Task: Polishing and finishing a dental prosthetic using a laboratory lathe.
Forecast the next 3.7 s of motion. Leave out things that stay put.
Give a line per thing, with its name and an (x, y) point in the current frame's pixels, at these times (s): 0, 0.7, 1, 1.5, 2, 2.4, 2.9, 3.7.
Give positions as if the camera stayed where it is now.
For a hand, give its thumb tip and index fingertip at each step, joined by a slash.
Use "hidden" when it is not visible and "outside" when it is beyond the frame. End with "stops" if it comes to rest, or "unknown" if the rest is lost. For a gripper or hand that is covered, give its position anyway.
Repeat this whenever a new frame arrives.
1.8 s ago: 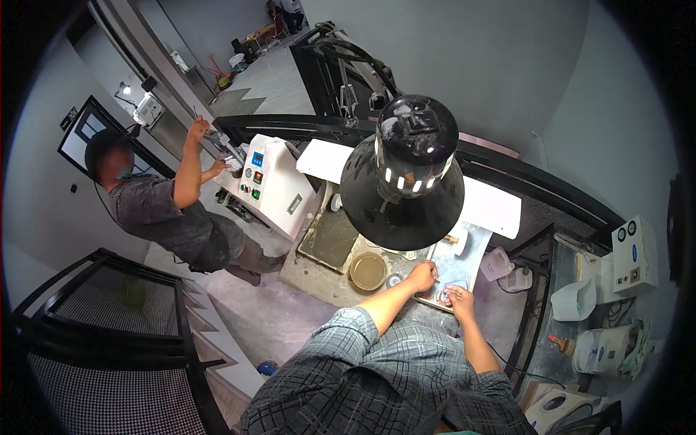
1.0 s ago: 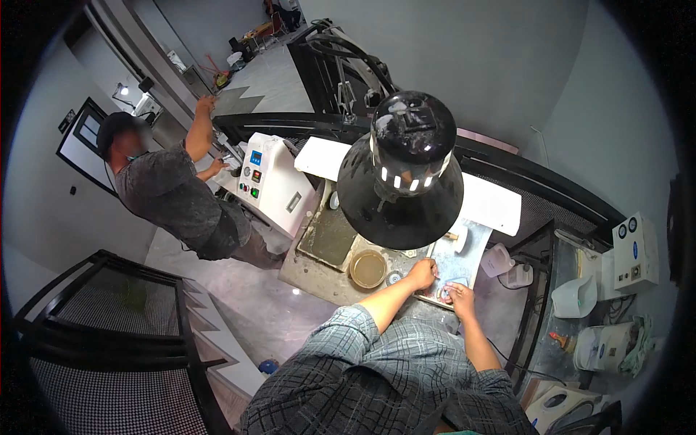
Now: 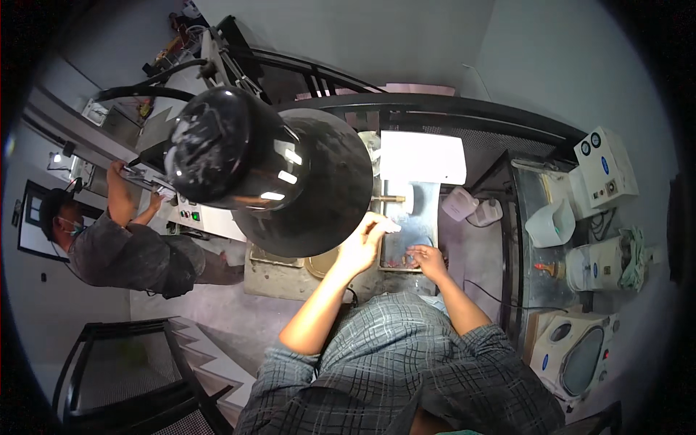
left hand: (388, 223)/(393, 224) (341, 244)/(348, 232) (343, 244)/(349, 234) (341, 245)/(342, 244) (324, 258)/(323, 253) (324, 257)/(322, 254) (382, 226)/(382, 230) (394, 215)/(396, 220)
right hand: (414, 250)/(410, 246) (416, 251)/(413, 248) (414, 250)/(411, 247) (404, 248)/(401, 246) (415, 255)/(412, 253) (413, 253)/(411, 253) (390, 239)/(388, 238) (402, 225)/(400, 223)

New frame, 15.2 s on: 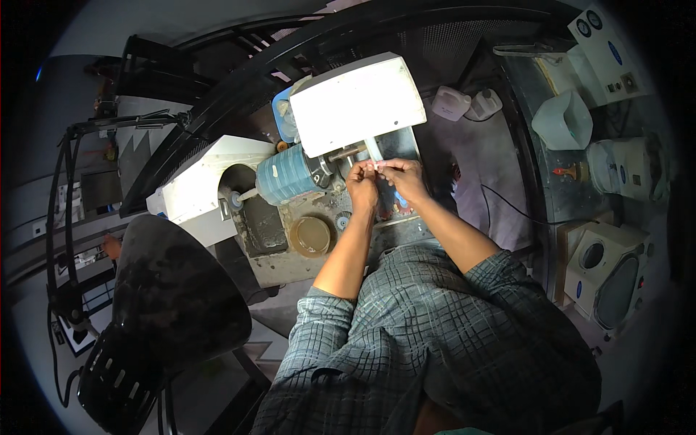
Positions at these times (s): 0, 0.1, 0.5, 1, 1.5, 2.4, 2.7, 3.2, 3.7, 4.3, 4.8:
small pink dental prosthetic: (375, 165) (376, 166) (379, 165) (376, 165) (370, 163) (375, 166) (376, 164) (380, 161) (377, 162) (333, 191) hidden
left hand: (371, 161)/(374, 161) (372, 162)/(375, 161) (373, 159)/(376, 158) (372, 159)/(375, 157) (369, 159)/(373, 157) (372, 159)/(374, 157) (372, 159)/(376, 158) (376, 155)/(378, 153) (371, 151)/(375, 151) (323, 189)/(331, 185) (302, 227)/(304, 218)
right hand: (381, 165)/(379, 164) (381, 165)/(379, 164) (382, 159)/(380, 161) (381, 162)/(379, 162) (378, 164)/(378, 161) (381, 160)/(379, 161) (383, 160)/(380, 161) (384, 157)/(382, 157) (381, 158)/(379, 157) (400, 184)/(396, 173) (406, 186)/(401, 174)

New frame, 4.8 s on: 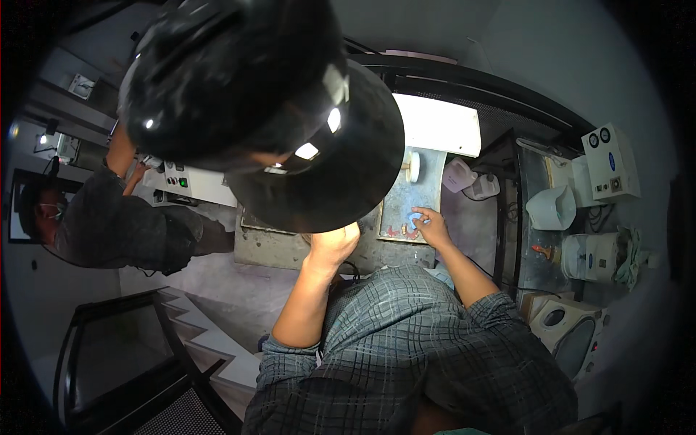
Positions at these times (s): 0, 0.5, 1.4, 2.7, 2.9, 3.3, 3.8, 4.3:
pink partial denture: hidden hidden hidden (401, 221) (393, 221) (376, 223) (353, 225) (332, 226)
left hand: (349, 199)/(354, 192) (335, 222)/(340, 209) (317, 230)/(328, 226) (401, 216)/(400, 214) (388, 215)/(385, 211) (321, 216)/(313, 211) (319, 210)/(321, 213) (324, 204)/(328, 209)
right hand: (415, 219)/(414, 208) (420, 221)/(416, 208) (423, 219)/(418, 206) (469, 274)/(473, 270) (463, 283)/(467, 283) (456, 269)/(459, 269) (458, 278)/(460, 280) (456, 271)/(458, 273)

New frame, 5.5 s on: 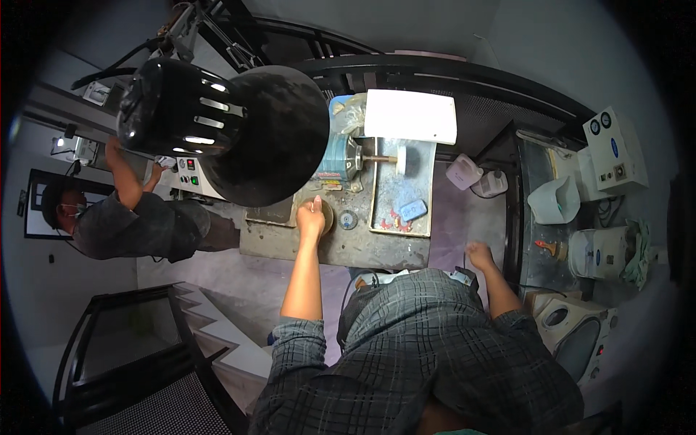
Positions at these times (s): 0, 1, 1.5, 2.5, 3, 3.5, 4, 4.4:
pink partial denture: (318, 203) (389, 198) hidden hidden hidden (355, 235) (357, 239) (364, 235)
blue polishing compound bar: (412, 210) (403, 191) (401, 185) (407, 184) (408, 185) (409, 197) stops
left hand: (319, 195)/(319, 211) (393, 196)/(389, 194) (396, 181)/(400, 185) (403, 180)/(406, 187) (402, 181)/(405, 186) (354, 231)/(353, 227) (359, 235)/(353, 238) (363, 235)/(360, 231)
right hand: (466, 250)/(468, 243) (399, 196)/(412, 186) (395, 188)/(403, 185) (404, 189)/(409, 186) (404, 189)/(410, 186) (414, 204)/(414, 187) stops

